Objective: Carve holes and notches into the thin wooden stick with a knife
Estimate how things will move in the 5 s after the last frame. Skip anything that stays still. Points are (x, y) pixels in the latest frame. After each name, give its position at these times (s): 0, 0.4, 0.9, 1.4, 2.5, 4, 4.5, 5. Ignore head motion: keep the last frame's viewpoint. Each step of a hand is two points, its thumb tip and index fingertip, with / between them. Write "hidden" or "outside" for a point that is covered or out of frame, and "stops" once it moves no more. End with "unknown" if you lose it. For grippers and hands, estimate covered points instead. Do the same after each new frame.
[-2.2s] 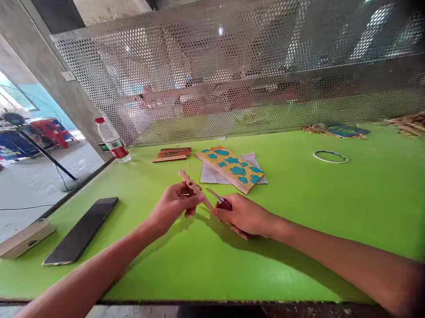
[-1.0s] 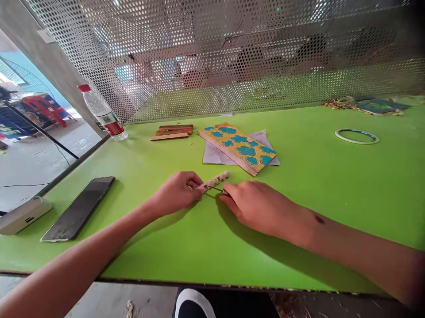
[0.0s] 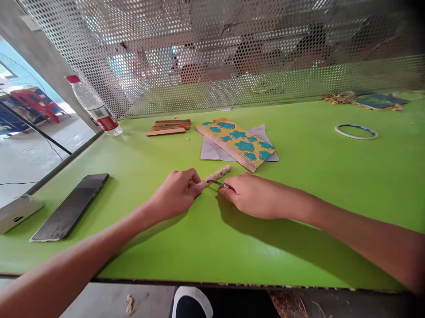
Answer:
red-handled carving knife: (226, 186) (223, 188) (224, 187) (245, 167) (233, 195) (233, 189) (240, 171) (234, 185)
left hand: (204, 186)/(199, 190) (205, 184)/(199, 189) (204, 186)/(199, 189) (201, 184)/(201, 184) (202, 182)/(199, 185) (200, 179)/(198, 184) (199, 178)/(198, 180) (200, 179)/(200, 180)
right hand: (223, 187)/(236, 200) (223, 193)/(234, 207) (224, 195)/(236, 206) (236, 173)/(245, 178) (230, 197)/(243, 213) (229, 192)/(230, 200) (235, 175)/(237, 180) (234, 190)/(235, 193)

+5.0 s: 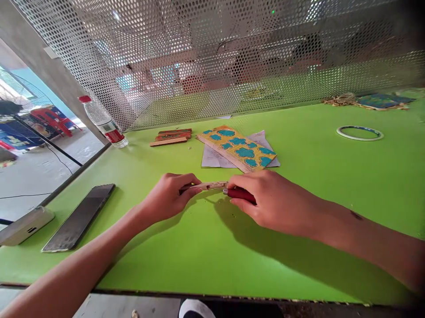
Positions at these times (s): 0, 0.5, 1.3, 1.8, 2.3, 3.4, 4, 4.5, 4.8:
red-handled carving knife: (235, 193) (229, 195) (234, 195) (234, 196) (233, 198) (236, 196) (235, 199) (227, 197) (232, 199)
right hand: (235, 198)/(236, 201) (235, 201)/(231, 203) (233, 202)/(231, 203) (235, 199)/(235, 203) (233, 201)/(233, 205) (234, 201)/(230, 209) (232, 201)/(228, 208) (237, 205)/(222, 190) (234, 203)/(228, 207)

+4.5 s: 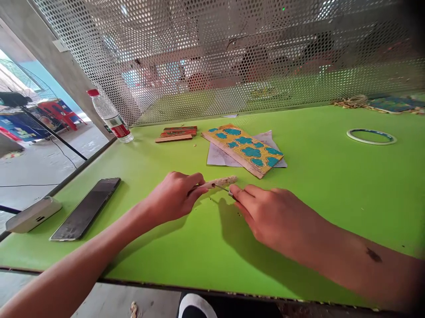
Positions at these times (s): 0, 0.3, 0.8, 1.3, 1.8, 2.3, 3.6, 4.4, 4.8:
thin carved wooden stick: (212, 185) (213, 184) (213, 184) (212, 183) (212, 184) (210, 169) (190, 177) (208, 183) (207, 184)
red-handled carving knife: (233, 195) (239, 197) (240, 196) (241, 196) (238, 197) (249, 192) (247, 178) (236, 195) (228, 200)
left hand: (207, 187)/(204, 190) (207, 187)/(204, 190) (207, 189)/(204, 191) (206, 186)/(204, 189) (207, 187)/(203, 190) (201, 174)/(200, 176) (200, 177)/(193, 182) (204, 184)/(200, 196) (205, 185)/(202, 195)
right hand: (243, 204)/(228, 189) (241, 202)/(233, 205) (240, 199)/(232, 200) (237, 202)/(244, 212) (237, 200)/(235, 208) (234, 183)/(238, 199) (235, 183)/(243, 190) (240, 199)/(222, 188) (236, 206)/(216, 190)

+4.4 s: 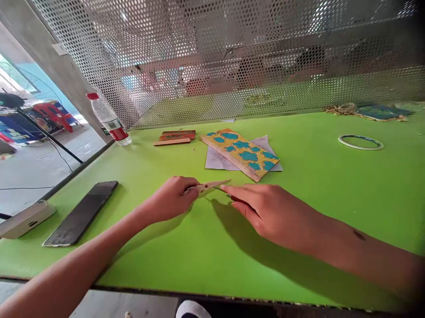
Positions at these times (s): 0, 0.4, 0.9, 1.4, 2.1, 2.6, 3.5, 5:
thin carved wooden stick: (206, 186) (206, 187) (208, 188) (209, 190) (209, 190) (210, 189) (206, 173) (211, 178)
red-handled carving knife: (234, 198) (226, 203) (227, 203) (226, 205) (234, 199) (234, 202) (237, 195) (232, 198)
left hand: (202, 188)/(198, 199) (204, 188)/(201, 199) (204, 192)/(203, 201) (204, 193)/(201, 204) (202, 195)/(202, 202) (203, 194)/(203, 200) (198, 181)/(198, 183) (218, 189)/(203, 200)
right hand: (237, 202)/(220, 191) (234, 209)/(214, 194) (240, 212)/(216, 191) (237, 210)/(214, 193) (230, 204)/(216, 193) (234, 206)/(215, 193) (230, 200)/(228, 203) (233, 200)/(240, 209)

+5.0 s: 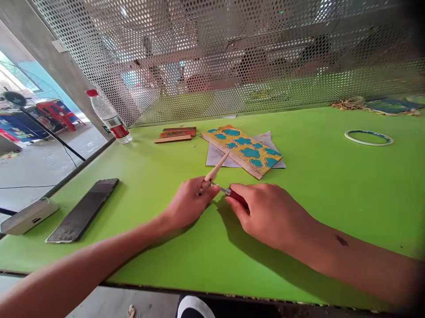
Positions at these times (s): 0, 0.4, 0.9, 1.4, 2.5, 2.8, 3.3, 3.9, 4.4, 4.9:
thin carved wooden stick: (211, 175) (212, 173) (214, 176) (208, 176) (211, 179) (211, 181) (213, 185) (213, 185) (215, 184) (214, 179)
red-handled carving knife: (233, 195) (231, 194) (233, 195) (237, 186) (232, 193) (232, 187) (229, 189) (230, 193) (233, 192) (258, 157)
left hand: (218, 187)/(203, 197) (219, 186)/(204, 197) (222, 187)/(206, 197) (223, 191)/(204, 197) (215, 199)/(201, 202) (209, 186)/(196, 199) (210, 190)/(197, 201) (208, 187)/(199, 200) (208, 185)/(201, 197) (209, 185)/(210, 181)
right hand: (234, 198)/(241, 207) (234, 198)/(236, 202) (238, 200)/(237, 198) (237, 193)/(237, 191) (232, 187)/(242, 208) (235, 190)/(233, 194) (236, 193)/(238, 200) (230, 189)/(242, 206) (232, 189)/(247, 206) (246, 159)/(249, 167)

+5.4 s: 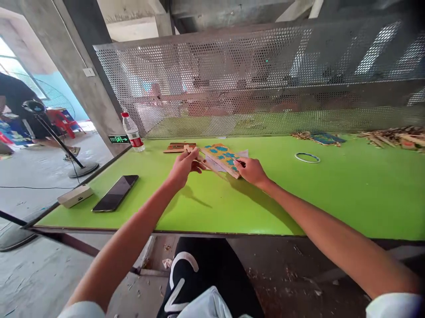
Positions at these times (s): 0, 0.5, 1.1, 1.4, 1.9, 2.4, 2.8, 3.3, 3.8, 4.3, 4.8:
thin carved wooden stick: (197, 161) (208, 181) (213, 181) (213, 178) (216, 180) (217, 183) (212, 185) (207, 175) stops
red-handled carving knife: (239, 162) (239, 165) (240, 165) (241, 165) (241, 166) (238, 163) (239, 165) (238, 162) (222, 180) (224, 180) (220, 177)
left hand: (201, 150)/(204, 158) (213, 172)/(214, 171) (215, 174)/(219, 172) (218, 176)/(220, 175) (219, 175)/(221, 174) (221, 172)/(221, 173) (215, 173)/(215, 167) (210, 164)/(209, 158) (207, 159)/(207, 158) stops
right hand: (233, 167)/(234, 162) (233, 169)/(234, 164) (233, 170)/(235, 165) (234, 170)/(235, 165) (233, 169)/(234, 164) (234, 168)/(235, 163) (233, 167)/(235, 162) (230, 168)/(230, 161) (218, 185)/(216, 178) (219, 184)/(218, 177) (220, 182)/(219, 174)

